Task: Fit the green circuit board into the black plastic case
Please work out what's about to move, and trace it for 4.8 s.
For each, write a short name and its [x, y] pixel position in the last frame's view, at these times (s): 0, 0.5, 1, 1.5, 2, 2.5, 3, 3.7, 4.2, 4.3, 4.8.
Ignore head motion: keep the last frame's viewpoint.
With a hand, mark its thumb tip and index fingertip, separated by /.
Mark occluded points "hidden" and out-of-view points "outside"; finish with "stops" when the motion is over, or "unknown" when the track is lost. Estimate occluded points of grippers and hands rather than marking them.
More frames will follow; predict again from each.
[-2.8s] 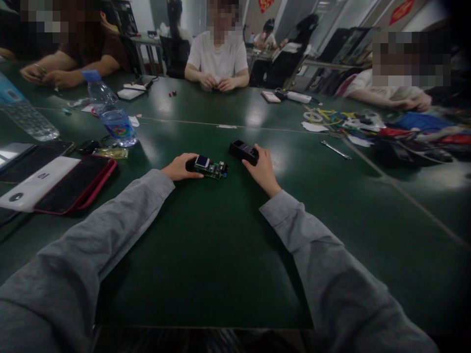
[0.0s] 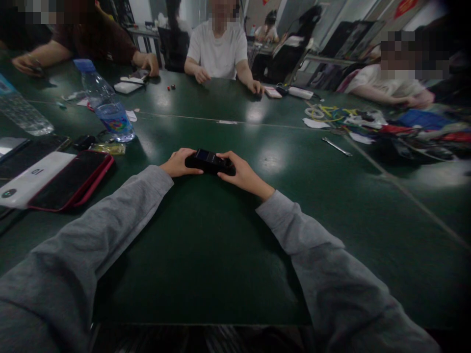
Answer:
black plastic case: [213, 163] [213, 162] [214, 161] [216, 158] [230, 142] [247, 149] [246, 150] [246, 149] [248, 145] [245, 142] [216, 152]
right hand: [219, 175]/[217, 158] [219, 174]/[216, 157] [219, 172]/[217, 154] [220, 171]/[218, 152] [232, 155]/[235, 135] [248, 158]/[251, 144] [249, 159]/[251, 144] [248, 159]/[251, 144] [249, 154]/[253, 139] [246, 152]/[251, 136] [220, 164]/[220, 144]

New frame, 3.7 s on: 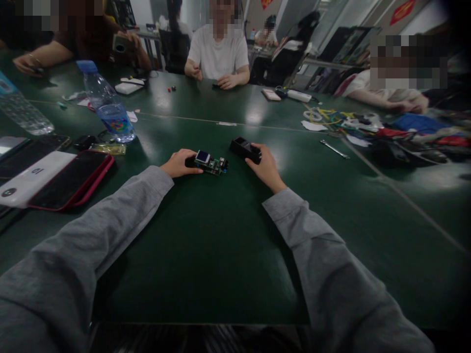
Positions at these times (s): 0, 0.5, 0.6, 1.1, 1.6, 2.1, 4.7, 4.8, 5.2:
black plastic case: [245, 151] [247, 146] [245, 143] [216, 153] [213, 164] [213, 164] [206, 159] [206, 159] [211, 163]
right hand: [248, 160]/[250, 145] [248, 156]/[252, 141] [245, 154]/[250, 138] [220, 165]/[220, 145] [220, 175]/[215, 158] [220, 175]/[216, 158] [212, 196]/[180, 186] [207, 167]/[198, 149] [216, 170]/[213, 155]

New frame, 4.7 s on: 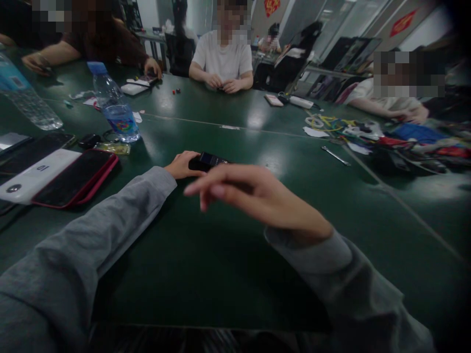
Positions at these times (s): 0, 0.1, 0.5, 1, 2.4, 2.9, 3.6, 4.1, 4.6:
black plastic case: [210, 161] [210, 161] [215, 165] [217, 165] [245, 150] [245, 155] stops
right hand: [223, 199]/[190, 188] [213, 170]/[205, 152] [220, 173]/[217, 158] [221, 170]/[218, 156] [248, 153]/[249, 143] [247, 159]/[248, 149] [247, 162]/[249, 149] stops

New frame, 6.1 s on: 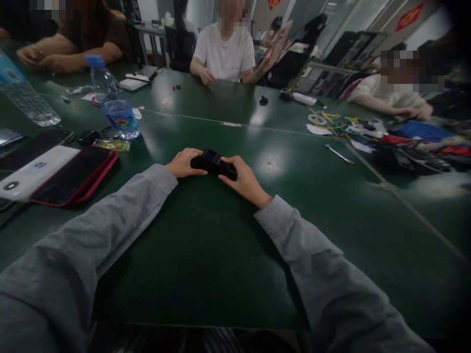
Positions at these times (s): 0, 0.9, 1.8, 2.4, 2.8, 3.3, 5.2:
black plastic case: [216, 165] [217, 163] [218, 163] [218, 163] [220, 162] [230, 143] [225, 151]
right hand: [221, 177]/[220, 161] [221, 174]/[221, 157] [221, 174]/[224, 156] [222, 173]/[224, 156] [223, 171]/[225, 155] [233, 155]/[238, 136] [230, 160]/[230, 141]

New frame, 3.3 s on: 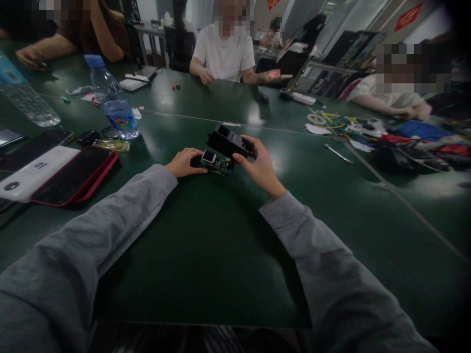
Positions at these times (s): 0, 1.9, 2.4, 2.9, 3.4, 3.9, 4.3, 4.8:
black plastic case: [230, 143] [225, 151] [219, 164] [219, 164] [218, 164] [218, 164] [220, 164] [223, 159]
right hand: [233, 155]/[238, 136] [230, 160]/[230, 141] [224, 175]/[220, 157] [225, 175]/[221, 157] [224, 175]/[221, 158] [224, 175]/[221, 157] [224, 174]/[222, 157] [226, 170]/[225, 151]

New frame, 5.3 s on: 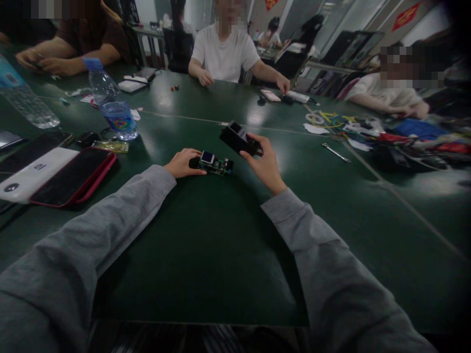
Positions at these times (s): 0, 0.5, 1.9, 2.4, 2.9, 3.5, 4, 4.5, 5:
black plastic case: [241, 140] [245, 153] [220, 152] [217, 164] stops
right hand: [240, 153]/[245, 135] [248, 162]/[250, 147] [224, 164]/[223, 145] [222, 175]/[219, 159] stops

